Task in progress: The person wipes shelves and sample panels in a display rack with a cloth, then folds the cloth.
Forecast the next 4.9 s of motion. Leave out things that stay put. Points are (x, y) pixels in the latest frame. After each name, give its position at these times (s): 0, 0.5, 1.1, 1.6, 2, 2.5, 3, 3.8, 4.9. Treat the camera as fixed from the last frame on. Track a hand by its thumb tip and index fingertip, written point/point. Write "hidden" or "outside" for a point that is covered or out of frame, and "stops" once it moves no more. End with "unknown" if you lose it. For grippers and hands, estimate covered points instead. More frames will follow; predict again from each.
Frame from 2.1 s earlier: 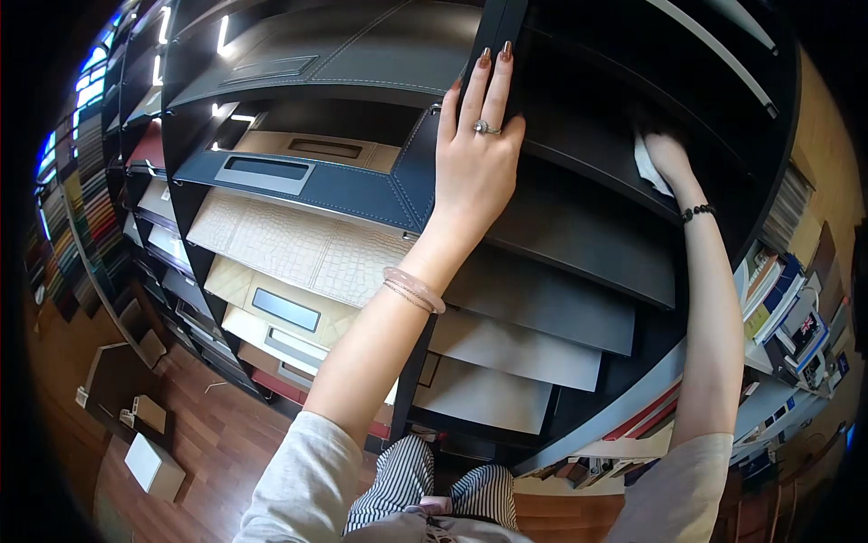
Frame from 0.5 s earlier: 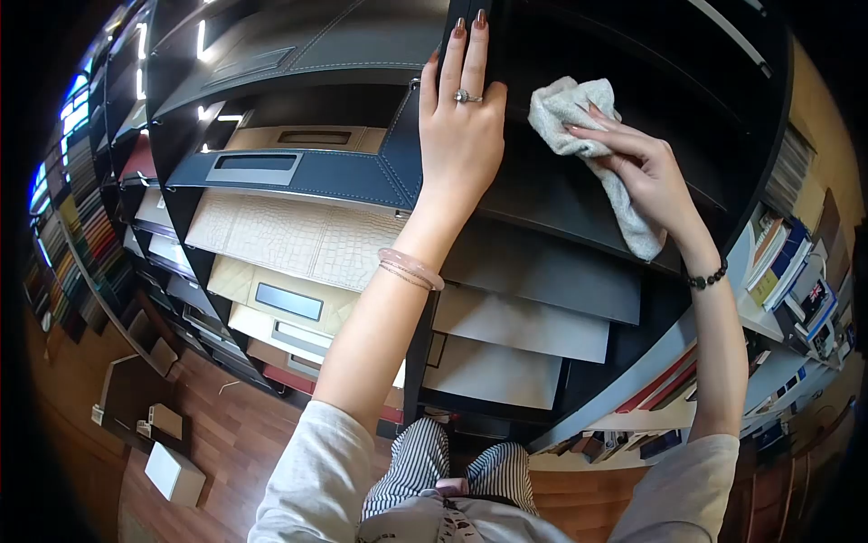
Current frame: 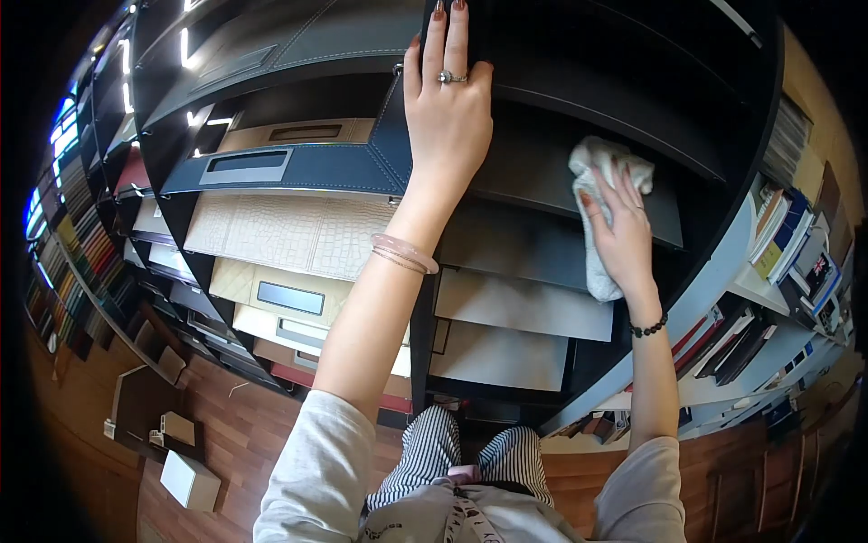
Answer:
white cleaning cloth: (604, 190) (571, 182) (631, 193) (610, 191) (590, 180) (532, 168) (529, 244) (533, 236) (502, 244)
left hand: (481, 71)/(478, 65) (484, 63)/(481, 57) (484, 72)/(479, 68) (486, 71)/(481, 66) (500, 212)/(508, 169) (495, 296)/(493, 259) (489, 292)/(495, 263) stops
right hand: (591, 201)/(588, 172) (564, 190)/(562, 171) (627, 177)/(633, 174) (606, 170)/(613, 158) (578, 149)/(586, 130) (551, 181)/(528, 162) (553, 264)/(534, 248) (516, 197)/(525, 184) (512, 244)/(499, 229)

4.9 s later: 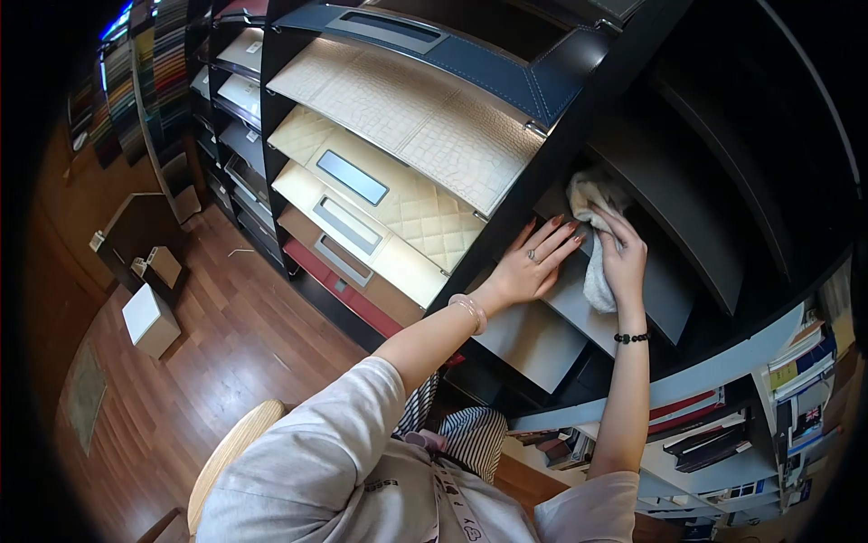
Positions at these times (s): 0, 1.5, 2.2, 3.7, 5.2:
white cleaning cloth: (594, 224) (568, 146) (527, 210) (300, 67) (553, 27)
left hand: (555, 267)/(578, 240) (494, 253)/(481, 204) (495, 256)/(481, 206) (325, 59)/(303, 54) (543, 26)/(553, 29)
right hand: (604, 229)/(598, 209) (594, 179)/(558, 138) (535, 234)/(513, 205) (480, 412)/(478, 394) (467, 439)/(464, 424)

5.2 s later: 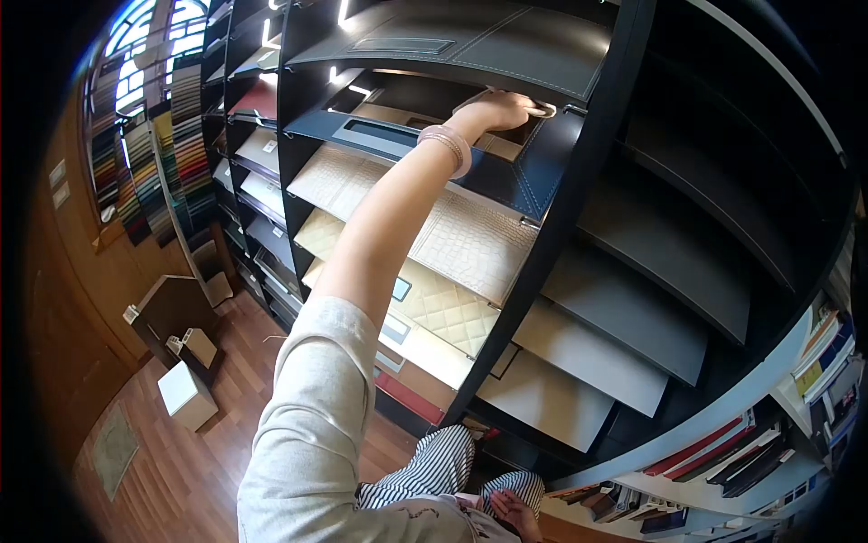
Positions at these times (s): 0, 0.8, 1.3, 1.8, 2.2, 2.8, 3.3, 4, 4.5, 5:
white cleaning cloth: (532, 109) (448, 99) (503, 104) (482, 101) (486, 113) (426, 247) (510, 130) (512, 131) (467, 146) (335, 282)
left hand: (523, 111)/(532, 109) (442, 127)/(445, 122) (506, 125)/(506, 123) (485, 123)/(481, 125) (470, 134)/(479, 134) (391, 222)/(420, 213) (470, 127)/(507, 125) (472, 126)/(508, 124) (414, 154)/(435, 144) (313, 269)/(331, 254)
right hand: (507, 504)/(502, 491) (509, 506)/(505, 491) (508, 505)/(503, 491) (507, 503)/(502, 490) (509, 505)/(504, 490) (507, 503)/(503, 489) (515, 503)/(510, 488) (518, 500)/(511, 483) (514, 501)/(508, 483) (493, 470)/(484, 450)

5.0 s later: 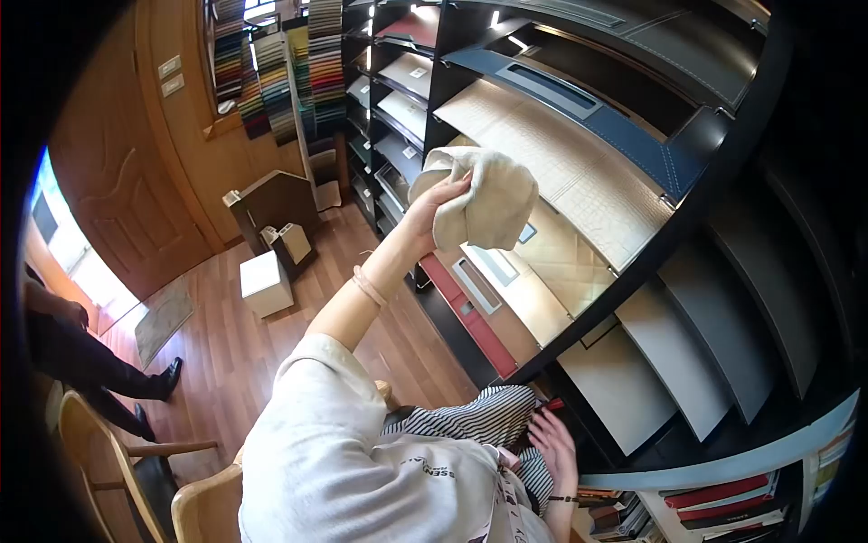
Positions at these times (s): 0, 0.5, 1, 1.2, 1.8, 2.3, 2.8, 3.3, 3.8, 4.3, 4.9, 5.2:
white cleaning cloth: (481, 197) (533, 269) (553, 334) (548, 315) (492, 274) (467, 293) (563, 273) (648, 408) (652, 442) (626, 445) (639, 391) (510, 341)
left hand: (465, 178)/(483, 172) (524, 276)/(542, 265) (519, 267)/(524, 277) (468, 235)/(480, 242) (404, 214)/(412, 204) (264, 280)/(253, 241) (463, 177)/(460, 169) (615, 366)/(623, 376) (530, 453)/(705, 406) (360, 461)/(435, 417) (254, 537)/(225, 531) unknown
right hand: (548, 433)/(547, 412) (568, 313)/(581, 286) (623, 326)/(618, 318) (663, 339)/(651, 322) (631, 322)/(620, 302) (690, 359)/(681, 308) (640, 322)/(685, 302) (647, 412)/(678, 396) (644, 456)/(672, 443) (635, 455)/(664, 441) (650, 403)/(675, 380) (539, 349)/(545, 316)

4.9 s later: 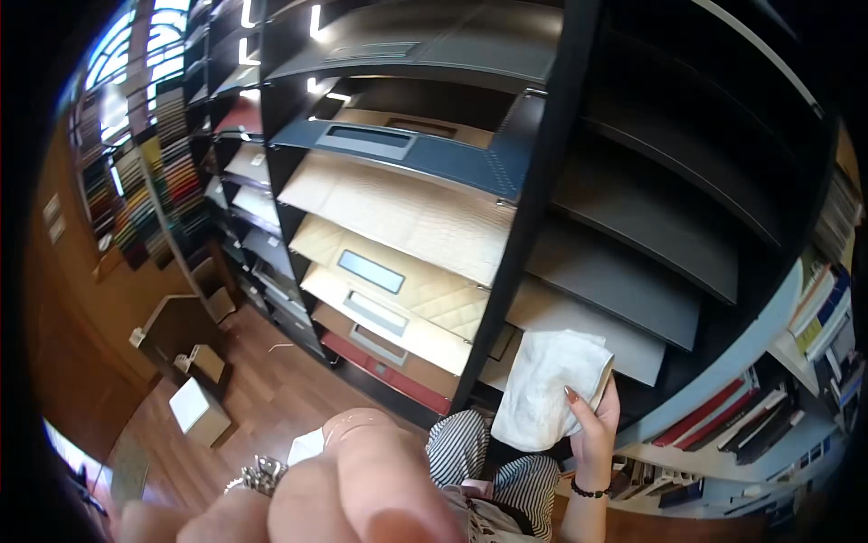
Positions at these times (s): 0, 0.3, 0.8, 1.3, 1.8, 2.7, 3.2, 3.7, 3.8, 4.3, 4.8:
white cleaning cloth: (549, 388) (410, 395) (367, 413) (343, 407) (450, 377) (432, 309) (452, 179) (421, 195) (419, 184) (302, 116) (320, 113)
right hand: (565, 394)/(582, 361) (437, 392)/(432, 359) (384, 407)/(367, 384) (371, 409)/(356, 389) (480, 382)/(459, 365) (460, 320)/(443, 291) (504, 183)/(459, 161) (463, 165)/(428, 161) (457, 171)/(426, 165) (402, 150)/(398, 131) (328, 163)/(366, 141)

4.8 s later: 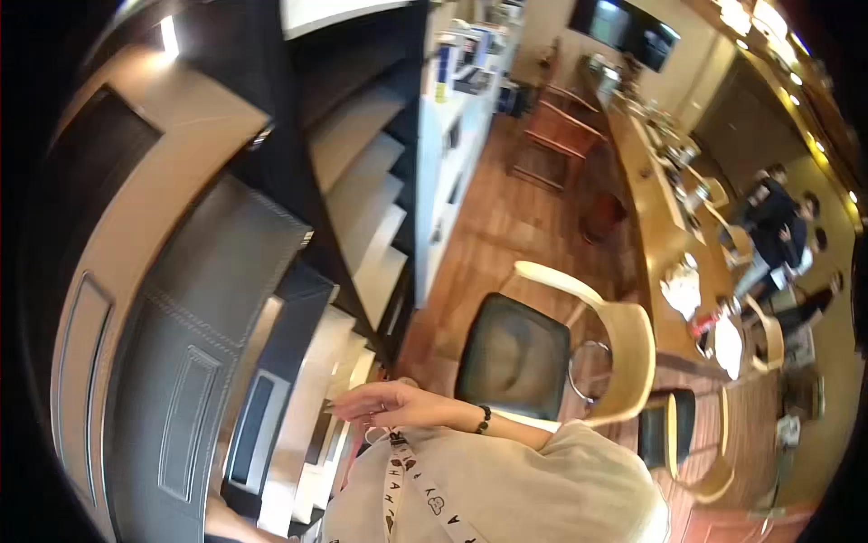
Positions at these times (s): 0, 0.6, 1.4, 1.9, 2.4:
white cleaning cloth: (236, 501) (210, 484) (565, 504) (610, 509) (614, 519)
left hand: (189, 476)/(178, 478) (210, 494)/(196, 486) (557, 495)/(571, 491) (600, 502)/(619, 502) (605, 510)/(625, 512)
right hand: (375, 424)/(338, 403) (441, 483)/(414, 465) outside outside outside

